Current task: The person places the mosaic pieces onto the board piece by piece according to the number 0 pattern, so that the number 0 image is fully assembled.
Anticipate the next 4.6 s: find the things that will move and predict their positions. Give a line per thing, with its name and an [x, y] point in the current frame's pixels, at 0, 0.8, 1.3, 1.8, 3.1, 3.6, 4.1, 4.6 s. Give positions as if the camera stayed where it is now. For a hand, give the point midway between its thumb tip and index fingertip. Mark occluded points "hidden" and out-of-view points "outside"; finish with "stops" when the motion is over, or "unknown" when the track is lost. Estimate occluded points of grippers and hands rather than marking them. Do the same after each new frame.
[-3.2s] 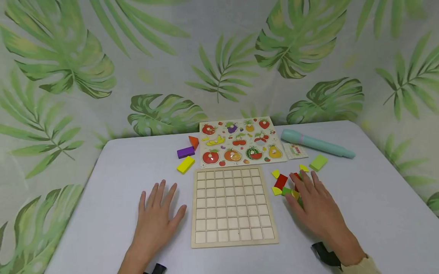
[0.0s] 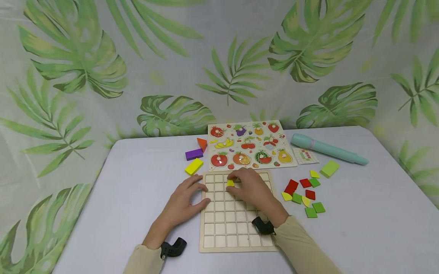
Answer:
red square mosaic piece: [305, 183] [305, 183] [305, 183] [305, 183] [305, 183] [305, 182] [303, 179] [292, 175]
right hand: [230, 184] [230, 186] [232, 186] [235, 188] [299, 179] [304, 182] [302, 180] [292, 176]

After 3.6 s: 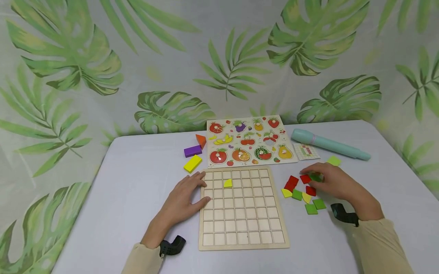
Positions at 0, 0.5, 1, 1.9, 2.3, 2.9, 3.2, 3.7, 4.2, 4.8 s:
red square mosaic piece: [305, 179] [304, 176] [292, 172] [255, 178] [242, 180] [237, 182] stops
right hand: [305, 179] [303, 177] [292, 172] [256, 178] [244, 180] [239, 183] [239, 184] [252, 183] [277, 173] [303, 166]

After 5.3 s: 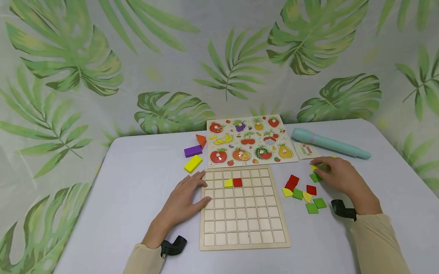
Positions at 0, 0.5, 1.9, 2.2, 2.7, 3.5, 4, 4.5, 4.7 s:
yellow quarter-circle mosaic piece: [314, 167] [312, 168] [270, 172] [258, 177] [246, 182] stops
right hand: [314, 168] [313, 169] [272, 172] [259, 177] [248, 182] [249, 185] [265, 176] [284, 174] [289, 174]

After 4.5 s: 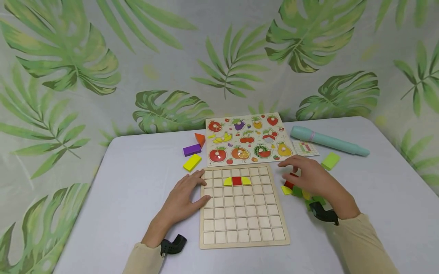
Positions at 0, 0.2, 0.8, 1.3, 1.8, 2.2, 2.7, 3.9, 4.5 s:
red square mosaic piece: [293, 176] [293, 176] [294, 176] [286, 174] [268, 178] [255, 186] [248, 190] stops
right hand: [283, 172] [288, 172] [295, 176] [288, 175] [270, 180] [257, 186] [250, 192] [277, 183] [291, 182]

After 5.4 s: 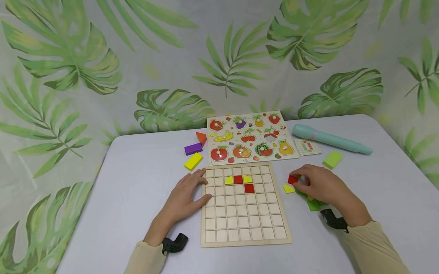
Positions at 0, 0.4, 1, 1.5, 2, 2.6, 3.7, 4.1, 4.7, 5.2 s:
red square mosaic piece: [293, 180] [284, 181] [264, 190] [251, 199] stops
red square mosaic piece: [312, 186] [312, 186] [312, 186] [312, 186] [312, 186] [312, 186] [312, 186] [312, 186] [302, 181] [284, 186]
right hand: [294, 181] [286, 181] [266, 190] [254, 200] [254, 201] [277, 184] [312, 184] [311, 187] [303, 182] [285, 188]

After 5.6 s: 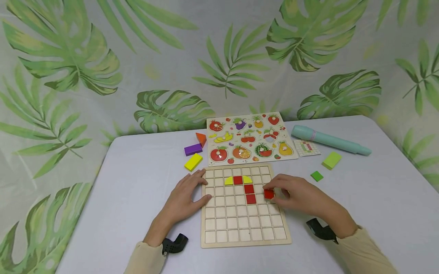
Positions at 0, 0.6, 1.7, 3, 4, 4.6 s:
red square mosaic piece: [269, 194] [255, 207] stops
right hand: [271, 194] [256, 208] [256, 212] [287, 189] [286, 197] [285, 197]

